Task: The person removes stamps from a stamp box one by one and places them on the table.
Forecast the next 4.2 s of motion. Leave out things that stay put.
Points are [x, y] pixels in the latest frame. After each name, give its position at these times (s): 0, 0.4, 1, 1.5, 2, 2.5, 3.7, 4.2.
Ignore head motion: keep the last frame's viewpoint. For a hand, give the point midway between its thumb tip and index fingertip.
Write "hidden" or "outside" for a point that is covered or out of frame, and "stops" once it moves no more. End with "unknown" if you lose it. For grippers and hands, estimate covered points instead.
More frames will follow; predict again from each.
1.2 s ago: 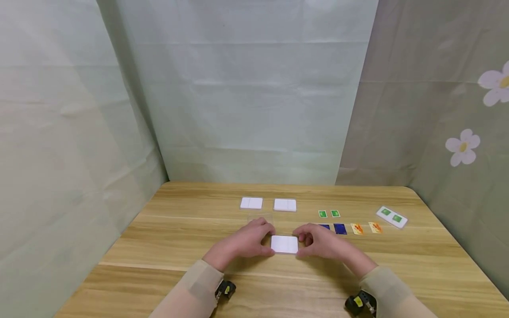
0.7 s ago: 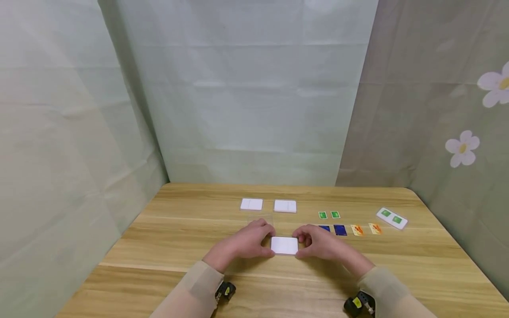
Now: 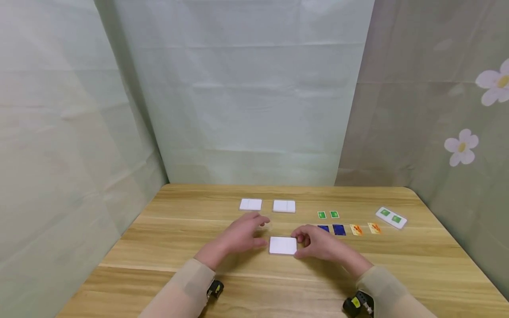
clear plastic lid: [262, 226] [262, 226] [262, 226] [261, 223] [260, 223] [261, 225] [283, 241] [283, 243]
left hand: [260, 233] [254, 225] [249, 224] [246, 225] [245, 227] [246, 228] [268, 241] [269, 245]

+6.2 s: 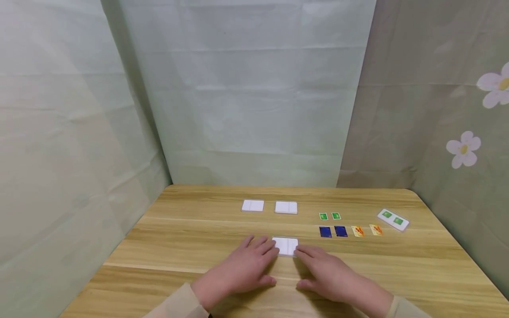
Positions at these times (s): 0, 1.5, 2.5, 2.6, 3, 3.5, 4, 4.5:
white stamp box base: [285, 246] [252, 226] stops
clear plastic lid: [285, 246] [253, 225] stops
left hand: [269, 268] [238, 243] [244, 240] [248, 239] [265, 237] [288, 235] [305, 234] [318, 233]
right hand: [287, 269] [250, 246] [258, 242] [263, 240] [295, 234] [339, 223] [373, 217] [384, 218]

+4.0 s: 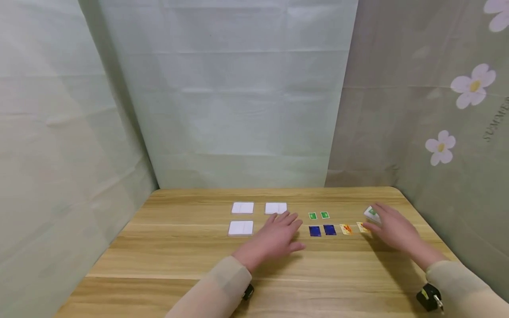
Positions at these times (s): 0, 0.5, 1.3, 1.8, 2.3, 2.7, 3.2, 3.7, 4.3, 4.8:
white stamp box base: [373, 214] [373, 214] [378, 216] [385, 231] [384, 249] [376, 256] [362, 257] [342, 255] [317, 252] [297, 251]
clear plastic lid: [373, 213] [373, 213] [378, 215] [385, 231] [384, 249] [376, 255] [362, 256] [342, 254] [317, 251] [297, 250]
green stamp: [383, 218] [383, 218] [384, 218] [393, 234] [392, 252] [384, 256] [371, 258] [350, 254] [325, 251] [304, 250]
green stamp: [372, 211] [372, 211] [374, 211] [381, 227] [379, 245] [370, 252] [357, 254] [337, 252] [313, 249] [293, 248]
left hand: [295, 234] [308, 232] [312, 235] [311, 244] [330, 260] [343, 266] [349, 273] [331, 270] [307, 268] [286, 266]
right hand: [360, 215] [370, 216] [377, 222] [383, 237] [384, 255] [376, 261] [362, 262] [341, 260] [316, 259] [296, 257]

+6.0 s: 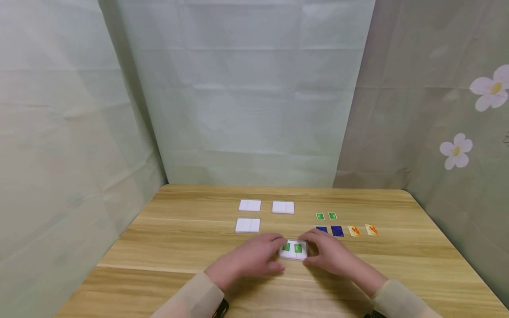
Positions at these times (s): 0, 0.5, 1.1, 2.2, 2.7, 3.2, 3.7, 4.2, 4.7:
clear plastic lid: [293, 249] [294, 250] [293, 249] [294, 248] [291, 237] [289, 229] stops
left hand: [277, 255] [280, 253] [281, 252] [281, 250] [273, 238] [274, 229] stops

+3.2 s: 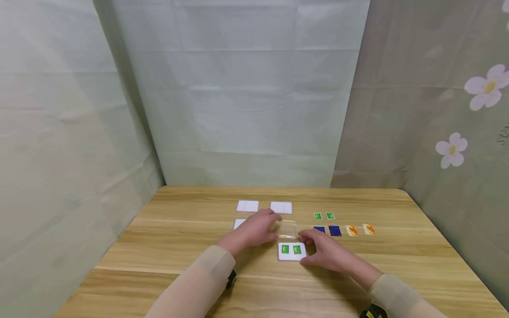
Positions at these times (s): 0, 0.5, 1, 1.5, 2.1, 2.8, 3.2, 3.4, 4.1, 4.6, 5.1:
left hand: [271, 229] [271, 227] [272, 228] [272, 230] [274, 245] [274, 254] stops

